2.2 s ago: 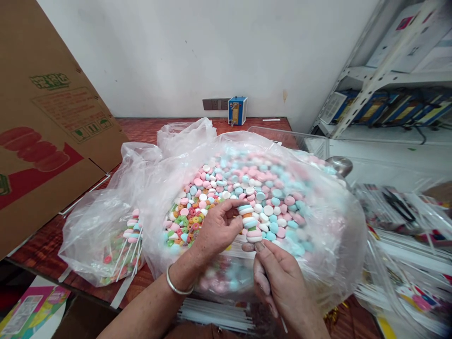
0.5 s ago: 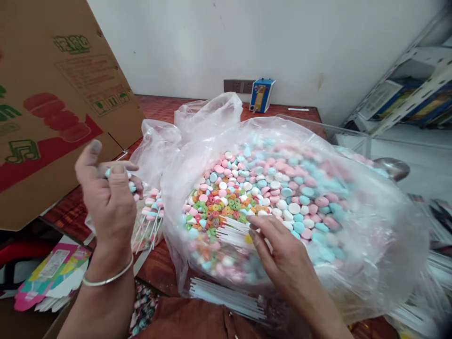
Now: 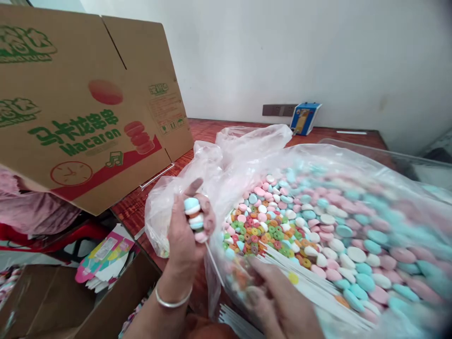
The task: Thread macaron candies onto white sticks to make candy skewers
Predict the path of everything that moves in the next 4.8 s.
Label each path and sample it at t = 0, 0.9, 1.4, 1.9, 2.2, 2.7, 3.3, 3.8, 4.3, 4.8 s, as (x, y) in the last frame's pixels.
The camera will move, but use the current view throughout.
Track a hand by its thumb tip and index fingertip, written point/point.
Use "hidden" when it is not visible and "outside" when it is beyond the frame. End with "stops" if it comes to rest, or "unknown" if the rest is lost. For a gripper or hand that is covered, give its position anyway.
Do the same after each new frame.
pastel macaron candy skewer: (197, 223) (190, 201) (191, 206) (192, 210) stops
white skewer stick: hidden hidden hidden outside outside outside (382, 293) (366, 270) (333, 286) (334, 287)
white macaron candy pair: hidden hidden hidden hidden hidden (317, 243) (342, 274) (329, 259) (312, 238) (320, 248)
left hand: (183, 191)/(201, 183) (191, 190)/(197, 188) (205, 218)/(213, 207) (313, 290)/(318, 288) (317, 286)/(314, 284) (307, 249)/(312, 253) (350, 259)/(354, 263) (345, 273)/(340, 254) (322, 251)/(314, 230) (321, 257)/(324, 241)
right hand: (245, 292)/(241, 261) (306, 278)/(295, 265) (321, 266)/(304, 251) outside outside/(336, 335) (328, 268)/(320, 264) (348, 278)/(340, 274) (348, 268)/(337, 268) (338, 306)/(326, 324) (342, 296)/(328, 321)

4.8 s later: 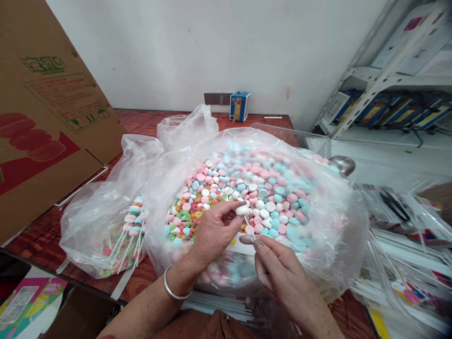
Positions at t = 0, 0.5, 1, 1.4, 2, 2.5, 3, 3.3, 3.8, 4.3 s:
white skewer stick: (251, 234) (251, 220) (232, 215) (232, 217) (234, 220) (232, 220) (247, 219) (252, 217) (262, 215) (272, 212)
white macaron candy pair: (243, 210) (244, 213) (225, 212) (218, 209) (227, 214) (226, 212) (242, 212) (266, 189) (259, 184) (276, 197)
small red and green gummy ring: hidden hidden hidden hidden (212, 204) (217, 197) (239, 202) (265, 184) (269, 186) (276, 189)
left hand: (244, 216)/(247, 204) (224, 223)/(234, 202) (196, 209)/(198, 207) (195, 202)/(199, 195) (214, 208)/(219, 199) (218, 201)/(213, 190) (246, 205)/(242, 209) (246, 192)/(254, 192) (243, 191)/(248, 195) (258, 193)/(262, 199)
right hand: (254, 239)/(249, 260) (255, 227)/(248, 225) (246, 221)/(238, 225) (234, 219)/(230, 224) (236, 221)/(236, 232) (237, 228)/(226, 217) (246, 218)/(239, 228) (267, 199)/(264, 203) (264, 193)/(260, 195) (258, 208)/(262, 197)

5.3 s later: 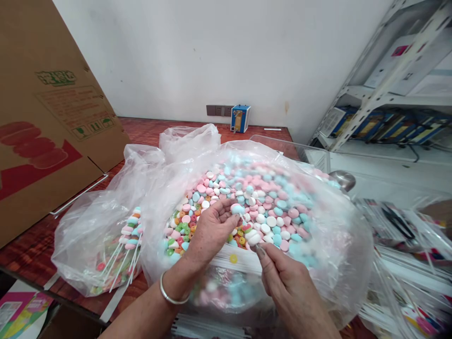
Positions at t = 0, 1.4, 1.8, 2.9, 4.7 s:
white skewer stick: (256, 246) (243, 234) (229, 239) (240, 237) (245, 236)
white macaron candy pair: (253, 237) (237, 228) (223, 232) (235, 230) (241, 229)
small red and green gummy ring: (249, 229) (232, 224) (219, 227) (231, 224) (237, 223)
pink and blue macaron candy pair: (238, 209) (228, 219) (215, 222) (227, 218) (233, 216)
left hand: (243, 216)/(239, 202) (197, 212)/(200, 213) (205, 209)/(206, 211) (190, 212)/(197, 213) unknown
right hand: (256, 249)/(260, 272) (244, 237)/(244, 249) (232, 240)/(234, 255) (239, 240)/(236, 251) (245, 241)/(241, 244)

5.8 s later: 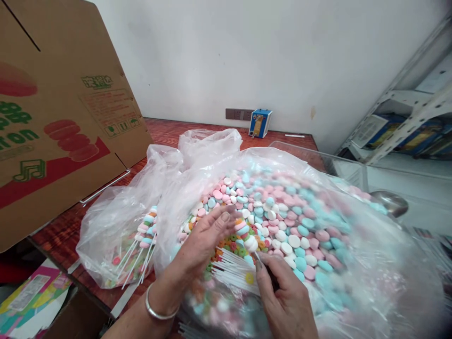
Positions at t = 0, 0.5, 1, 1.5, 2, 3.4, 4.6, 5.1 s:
white skewer stick: (256, 253) (255, 261) (256, 253) (258, 252) (254, 257) (288, 245) (268, 233) (257, 267)
white macaron candy pair: (251, 244) (250, 251) (251, 245) (253, 244) (249, 249) (286, 236) (267, 220) (253, 257)
small red and green gummy ring: (246, 237) (246, 245) (247, 239) (249, 238) (244, 243) (283, 229) (266, 214) (250, 248)
pink and blue macaron candy pair: (242, 230) (243, 237) (244, 233) (244, 232) (239, 235) (280, 222) (266, 205) (246, 239)
small orange gummy ring: hidden hidden hidden hidden (229, 220) (278, 213) (265, 196) (242, 230)
white and pink macaron candy pair: hidden hidden hidden hidden hidden hidden (248, 230) (235, 212)
left hand: (231, 214)/(237, 209) (238, 220)/(252, 231) unknown
right hand: (257, 264)/(248, 258) (255, 276)/(247, 266) (253, 260)/(248, 264) (256, 257)/(252, 263) (254, 263)/(251, 273) (284, 246)/(279, 254) (254, 230)/(248, 227) (255, 271)/(249, 292)

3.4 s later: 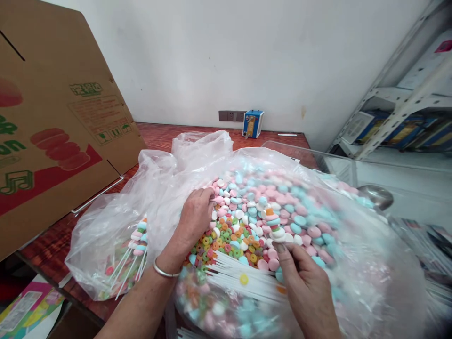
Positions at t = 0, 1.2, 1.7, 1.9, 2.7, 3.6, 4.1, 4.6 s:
white skewer stick: (280, 243) (260, 232) (249, 268) (252, 268) (252, 264) (238, 267) (221, 290) (138, 273)
white macaron candy pair: (278, 234) (259, 220) (246, 258) (248, 258) (250, 255) (236, 258) (219, 277) hidden
small red and green gummy ring: (275, 228) (258, 214) (243, 248) (245, 248) (247, 245) hidden hidden hidden
pink and blue macaron candy pair: (273, 220) (257, 205) (238, 240) (240, 239) (244, 236) (234, 243) (218, 260) hidden
small orange gummy ring: (270, 212) (256, 196) (235, 231) (236, 230) (241, 228) hidden hidden hidden
white and pink macaron candy pair: hidden (241, 231) (227, 213) (231, 217) (237, 220) (233, 228) (216, 241) hidden
left hand: (213, 201)/(217, 199) (248, 239)/(244, 221) (232, 218)/(228, 206) (237, 222)/(231, 207) (240, 227)/(238, 216) (227, 218)/(238, 227) (205, 234)/(220, 243) (143, 214)/(146, 221)
right hand: (277, 245)/(273, 253) (246, 230)/(241, 227) (247, 271)/(242, 293) (249, 268)/(242, 290) (247, 260)/(236, 273) (241, 270)/(237, 255) (225, 294)/(219, 276) (254, 270)/(250, 274)

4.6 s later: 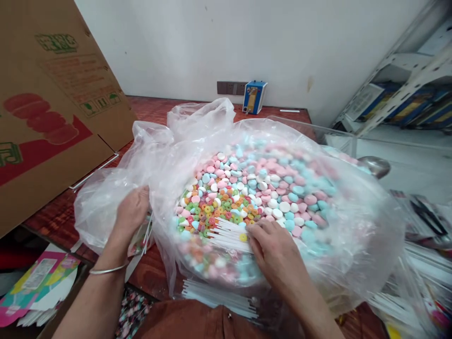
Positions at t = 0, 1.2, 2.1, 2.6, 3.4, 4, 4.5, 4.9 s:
white skewer stick: hidden (308, 198) (289, 199) (281, 199) (286, 200) (261, 212) (260, 211) (265, 211)
pink and white macaron candy pair: hidden hidden hidden (253, 192) (260, 196) (249, 189) (255, 193) (261, 199)
left hand: (144, 186)/(148, 193) (231, 196)/(236, 198) (248, 183)/(252, 179) (257, 194)/(251, 185) (271, 206)/(267, 189) (259, 193)/(253, 179) (261, 200)/(258, 186) (255, 205)/(267, 193)
right hand: (254, 233)/(249, 236) (309, 204)/(304, 194) (270, 191)/(270, 195) (268, 192)/(271, 198) (266, 196)/(264, 197) (259, 216)/(254, 235) (259, 212)/(254, 234) (257, 206)/(263, 231)

